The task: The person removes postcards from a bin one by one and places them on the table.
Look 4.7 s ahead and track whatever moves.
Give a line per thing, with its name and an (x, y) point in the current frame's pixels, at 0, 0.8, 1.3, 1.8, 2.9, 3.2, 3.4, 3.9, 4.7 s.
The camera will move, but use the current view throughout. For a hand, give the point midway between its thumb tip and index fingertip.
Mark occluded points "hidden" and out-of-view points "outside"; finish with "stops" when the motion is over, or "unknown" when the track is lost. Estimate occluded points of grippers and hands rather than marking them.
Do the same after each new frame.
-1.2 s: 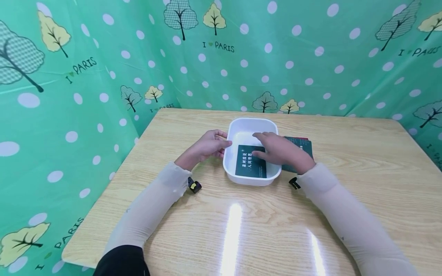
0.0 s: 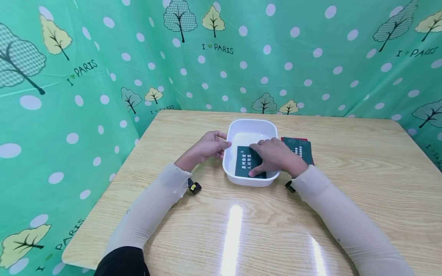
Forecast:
dark green postcard with two lines of white text: (251, 162) (250, 160) (250, 157) (250, 156) (291, 120) (304, 119) (307, 121) (308, 134) (300, 150)
right hand: (247, 161) (248, 153) (248, 143) (250, 136) (307, 96) (321, 94) (326, 96) (321, 110) (302, 131)

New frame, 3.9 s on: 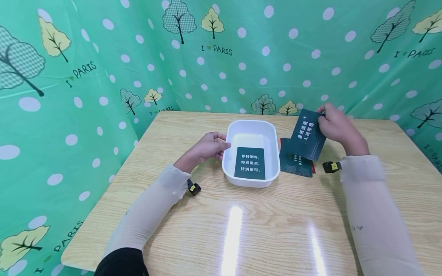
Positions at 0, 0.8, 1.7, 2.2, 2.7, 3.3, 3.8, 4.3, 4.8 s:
dark green postcard with two lines of white text: (307, 135) (299, 151) (296, 155) stops
right hand: (319, 111) (301, 132) (294, 140) (294, 141) (293, 142) (292, 142) (287, 128) (271, 128) (254, 138)

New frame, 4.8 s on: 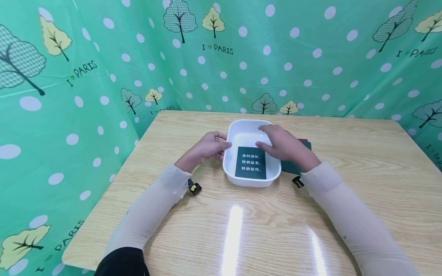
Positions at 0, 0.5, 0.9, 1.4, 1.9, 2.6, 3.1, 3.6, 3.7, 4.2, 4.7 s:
dark green postcard with three lines of white text: (251, 163) (251, 163) (251, 163) (251, 163) (250, 163) (251, 161) (251, 160) (250, 158) (250, 157) (252, 158) (257, 150)
right hand: (255, 137) (248, 152) (247, 156) (248, 160) (248, 160) (248, 157) (247, 154) (247, 147) (247, 146) (252, 140) (261, 128)

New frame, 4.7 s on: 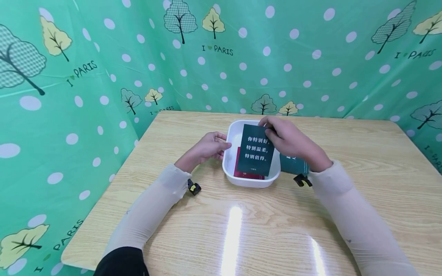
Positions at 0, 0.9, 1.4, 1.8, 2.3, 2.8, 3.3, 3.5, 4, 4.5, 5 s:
dark green postcard with three lines of white text: (256, 150) (299, 117) (311, 123) (309, 133) (302, 144) (297, 152) (296, 155) stops
right hand: (261, 129) (318, 95) (329, 99) (323, 109) (311, 122) (300, 138) (295, 143) (295, 144) (294, 145) (289, 134) (269, 130)

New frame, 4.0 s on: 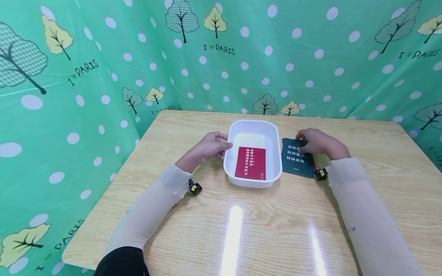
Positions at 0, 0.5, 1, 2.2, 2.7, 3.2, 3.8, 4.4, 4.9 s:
red postcard with white text: (251, 163) (251, 163) (251, 163) (251, 163) (251, 163) (251, 162) (251, 160) (253, 156) (256, 150)
right hand: (296, 145) (291, 134) (271, 130) (249, 154) (249, 159) (249, 158) (250, 152) (254, 141) (257, 133)

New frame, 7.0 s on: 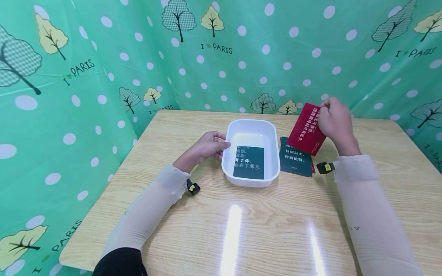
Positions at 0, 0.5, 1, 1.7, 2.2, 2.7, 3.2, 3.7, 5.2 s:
red postcard with white text: (309, 130) (300, 143) (296, 152) (295, 155) stops
right hand: (324, 105) (305, 122) (298, 137) (294, 141) (295, 142) (295, 143) (293, 134) (268, 126) (247, 158)

